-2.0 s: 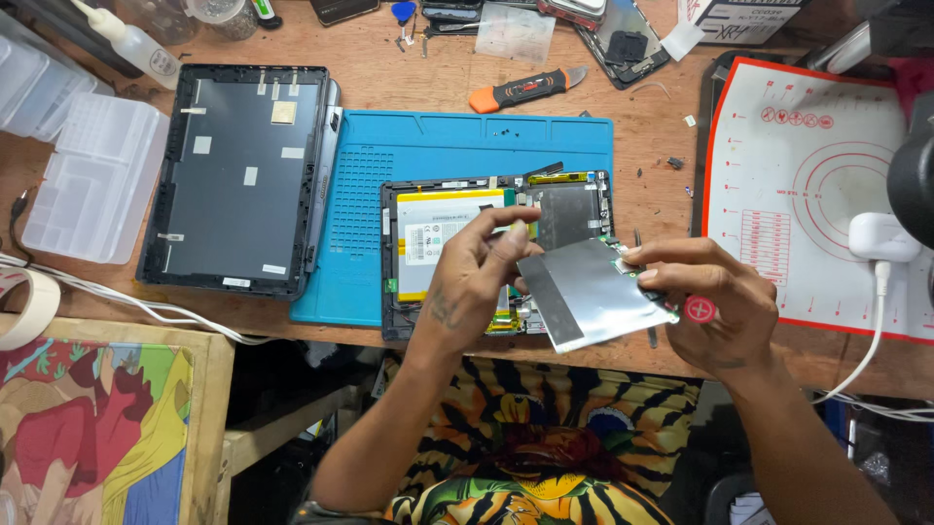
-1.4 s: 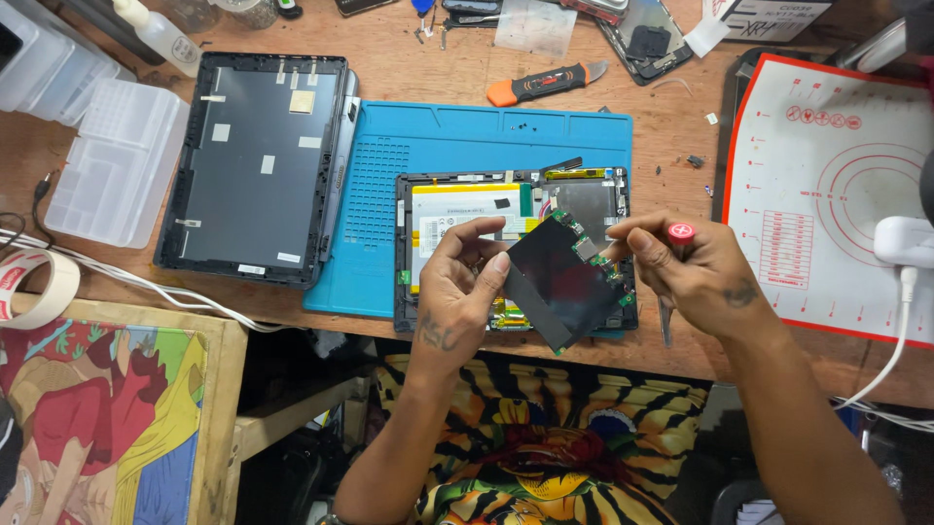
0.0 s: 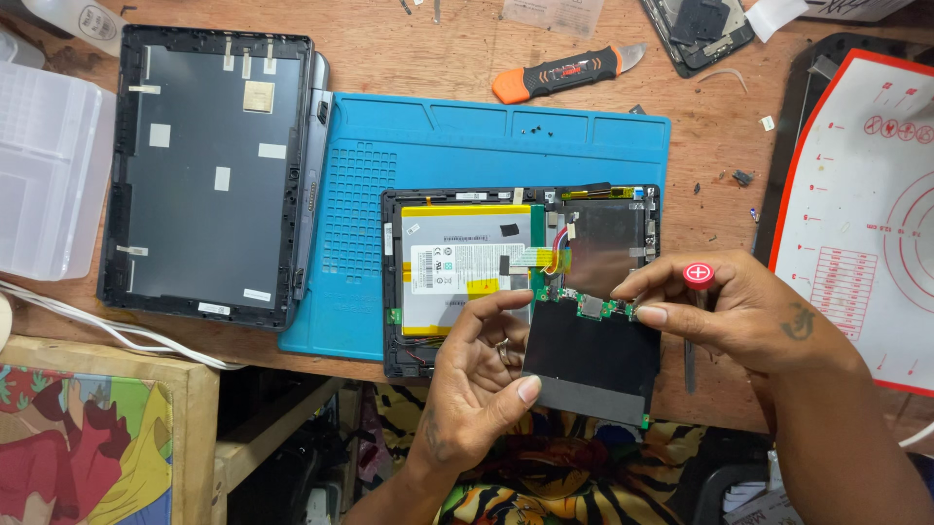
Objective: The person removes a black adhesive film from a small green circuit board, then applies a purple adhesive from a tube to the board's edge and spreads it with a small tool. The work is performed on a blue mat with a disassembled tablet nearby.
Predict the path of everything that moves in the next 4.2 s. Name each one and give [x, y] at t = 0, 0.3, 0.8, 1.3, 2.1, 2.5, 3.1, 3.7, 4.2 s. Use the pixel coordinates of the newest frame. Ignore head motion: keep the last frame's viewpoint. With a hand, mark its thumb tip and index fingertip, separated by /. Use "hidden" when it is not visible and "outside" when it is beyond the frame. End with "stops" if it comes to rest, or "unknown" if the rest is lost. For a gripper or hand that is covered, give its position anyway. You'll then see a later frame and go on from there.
green circuit board: [593, 354] [597, 355] [597, 350] [593, 337] [579, 309] [604, 357] [604, 362] [613, 363] [613, 361]
black adhesive film: [590, 362] [595, 364] [594, 359] [590, 344] [575, 317] [606, 369] [608, 373] [615, 374] [616, 372]
left hand: [532, 384]/[523, 295] [543, 387]/[531, 295] [538, 380]/[526, 292] [536, 361]/[528, 292] [524, 345]/[520, 291] [553, 334]/[553, 331] [558, 335]/[553, 334] [541, 350]/[553, 326] [543, 350]/[548, 325]
right hand: [647, 316]/[624, 299] [645, 316]/[623, 304] [652, 320]/[629, 301] [651, 313]/[631, 291] [638, 289]/[619, 268] [641, 316]/[626, 294] [644, 320]/[630, 297] [644, 311]/[630, 294] [640, 309]/[628, 291]

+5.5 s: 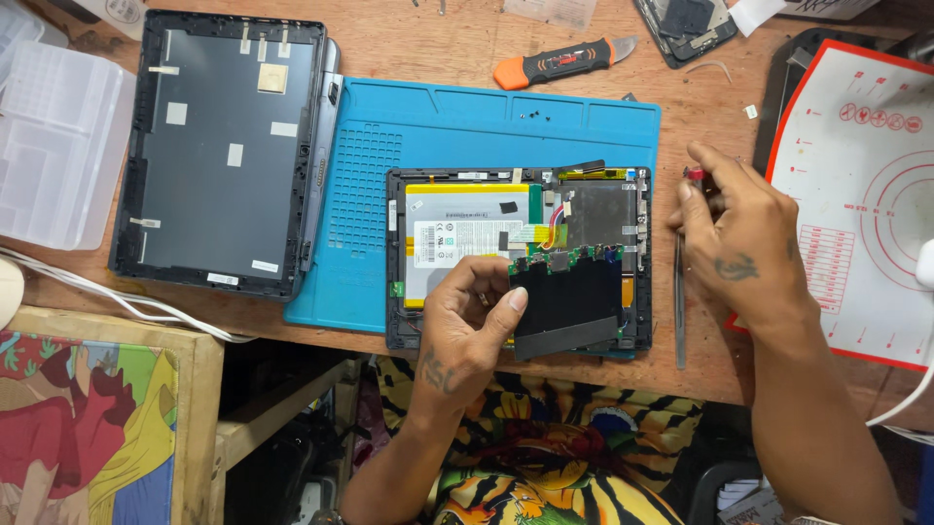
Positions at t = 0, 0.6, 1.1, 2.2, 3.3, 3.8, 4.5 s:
green circuit board: [566, 299] [552, 312] [567, 321] [589, 357] [591, 371] [592, 373] [596, 367]
black adhesive film: [568, 309] [553, 321] [565, 330] [589, 370] [588, 382] [588, 386] [595, 378]
metal tweezers: [680, 302] [680, 302] [704, 300] [619, 329] stops
left hand: [520, 295]/[517, 278] [506, 291]/[512, 283] [523, 298]/[530, 286] [553, 330]/[556, 315] [555, 334]/[561, 319] [556, 334]/[564, 321] [562, 341]/[567, 326]
right hand: [690, 191]/[693, 148] [677, 290]/[704, 274] [700, 295]/[720, 275] [644, 336]/[642, 316] [668, 339]/[649, 319] [669, 338]/[650, 324] [652, 342]/[637, 316]

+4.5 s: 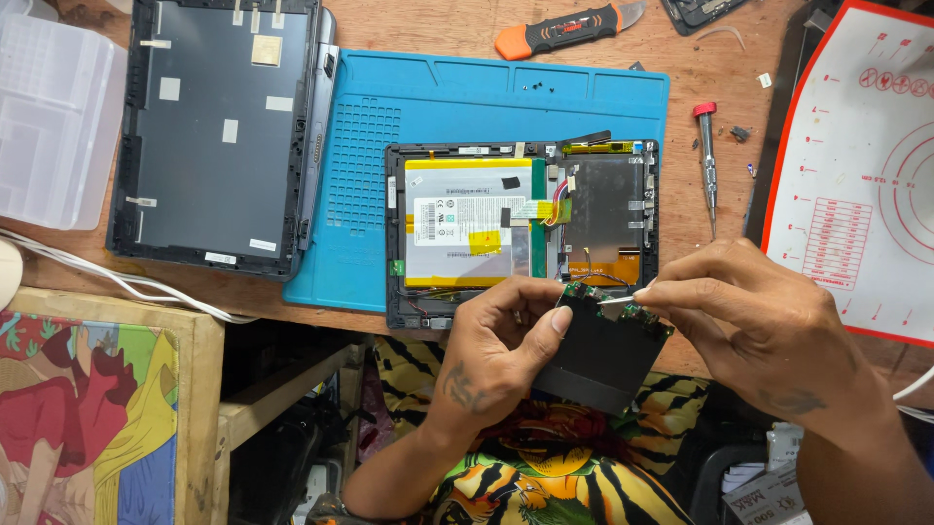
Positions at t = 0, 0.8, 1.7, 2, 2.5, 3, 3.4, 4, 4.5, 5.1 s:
green circuit board: [600, 344] [604, 314] [589, 307] [580, 295] [575, 291] [568, 288] [567, 286] [567, 284] [567, 284] [554, 265]
black adhesive film: [598, 356] [602, 338] [589, 328] [579, 314] [574, 316] [567, 319] [566, 323] [563, 321] [564, 321] [574, 280]
metal tweezers: [625, 300] [607, 298] [628, 304] [614, 301] [611, 314] [605, 335] [614, 339] [609, 347] [641, 329] [701, 321]
left hand: [564, 318]/[570, 303] [563, 305]/[575, 286] [578, 315]/[572, 277] [571, 318]/[556, 253] [559, 320]/[552, 257] [537, 309]/[531, 239] [531, 312]/[540, 285] [522, 292]/[538, 285] [526, 288]/[543, 272] [511, 287]/[505, 229]
right hand: [657, 318]/[642, 291] [656, 323]/[633, 294] [593, 291]/[594, 271] [578, 282]/[578, 265] [591, 295]/[572, 280] [593, 303]/[567, 283] [592, 312]/[568, 293] [593, 315]/[564, 294] [592, 294]/[581, 286] [618, 283]/[649, 257]

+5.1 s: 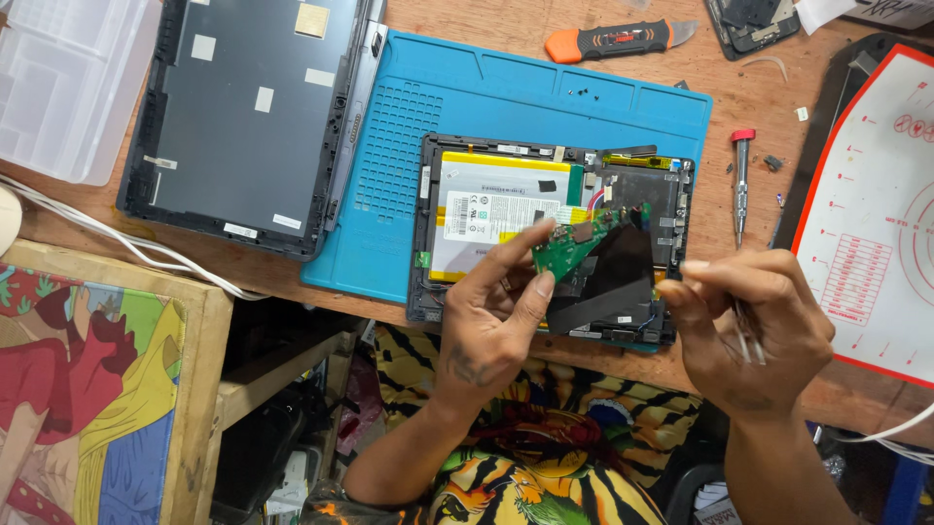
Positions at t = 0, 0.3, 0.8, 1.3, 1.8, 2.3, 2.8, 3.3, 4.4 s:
green circuit board: [594, 267] [600, 258] [596, 260] [588, 260] [592, 256] [597, 257] [589, 261] [587, 262] [582, 248]
black adhesive film: [613, 283] [625, 262] [626, 255] [628, 254] [629, 248] [634, 253] [641, 260] [641, 266] [617, 248]
metal tweezers: [746, 332] [657, 332] [653, 327] hidden hidden hidden hidden hidden hidden
left hand: [547, 285]/[547, 226] [574, 301]/[538, 225] [573, 298]/[556, 241] [561, 289]/[547, 233] [576, 293]/[549, 222] [580, 295]/[553, 218] [572, 291]/[546, 218] [572, 293]/[535, 211] [601, 307]/[577, 281]
right hand: [659, 290]/[691, 267] [579, 338]/[615, 314] [600, 302]/[615, 314] [623, 296]/[628, 316] [625, 294]/[626, 311] [641, 296]/[648, 316] [660, 294]/[658, 312] [682, 280]/[667, 289] [632, 294]/[613, 295]

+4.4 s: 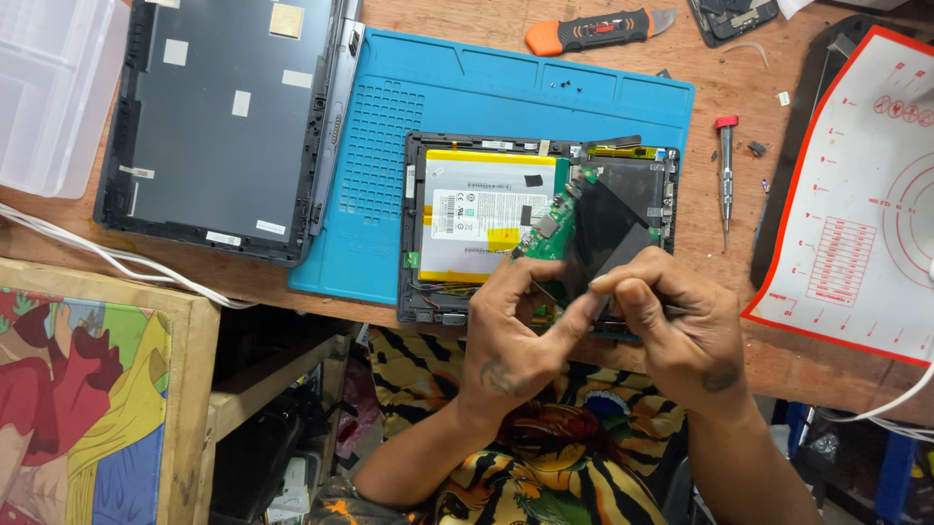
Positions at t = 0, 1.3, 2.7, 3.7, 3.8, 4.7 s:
green circuit board: [572, 242] [559, 248] [561, 285] [564, 295] [566, 298] [569, 306]
black adhesive film: [607, 241] [611, 235] [573, 246] [567, 255] [563, 261] [590, 272]
metal tweezers: hidden hidden [664, 336] [650, 334] [624, 323] hidden
left hand: [592, 301]/[568, 275] [564, 284]/[555, 257] [521, 288]/[525, 189] [546, 278]/[539, 220] [549, 282]/[544, 225] [548, 287]/[560, 241]
right hand: [622, 287]/[604, 288] [620, 279]/[628, 279] [618, 289]/[625, 274] [564, 341]/[605, 282] [563, 319]/[590, 281] [600, 297]/[605, 295]

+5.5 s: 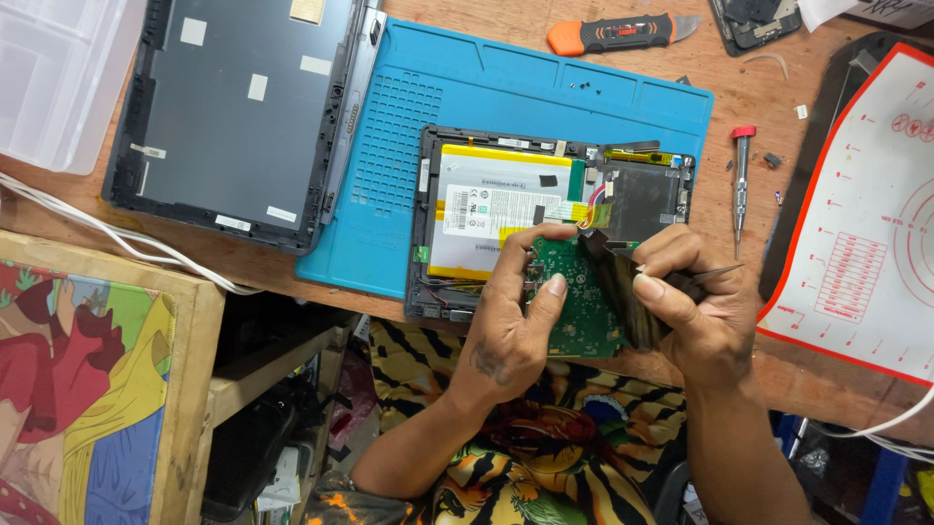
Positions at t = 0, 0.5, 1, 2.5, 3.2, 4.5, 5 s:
green circuit board: [581, 299] [568, 278] [574, 269] [554, 278] [556, 284] [543, 289] [538, 291]
black adhesive film: [623, 289] [608, 273] [621, 294] [626, 293] [639, 299] [631, 296] [624, 300]
metal tweezers: [712, 273] hidden hidden [717, 310] [734, 300] [744, 307] [740, 333]
left hand: [559, 281]/[569, 235] [579, 282]/[580, 237] [591, 274]/[594, 224] [549, 269]/[565, 262] [556, 277]/[571, 283] [536, 281]/[550, 290] [531, 285]/[547, 276]
right hand: [645, 285]/[648, 293] [594, 373]/[610, 295] [607, 262]/[611, 257] [652, 272]/[662, 290] [671, 272]/[672, 281] [684, 276]/[683, 293] [681, 295]/[679, 309]

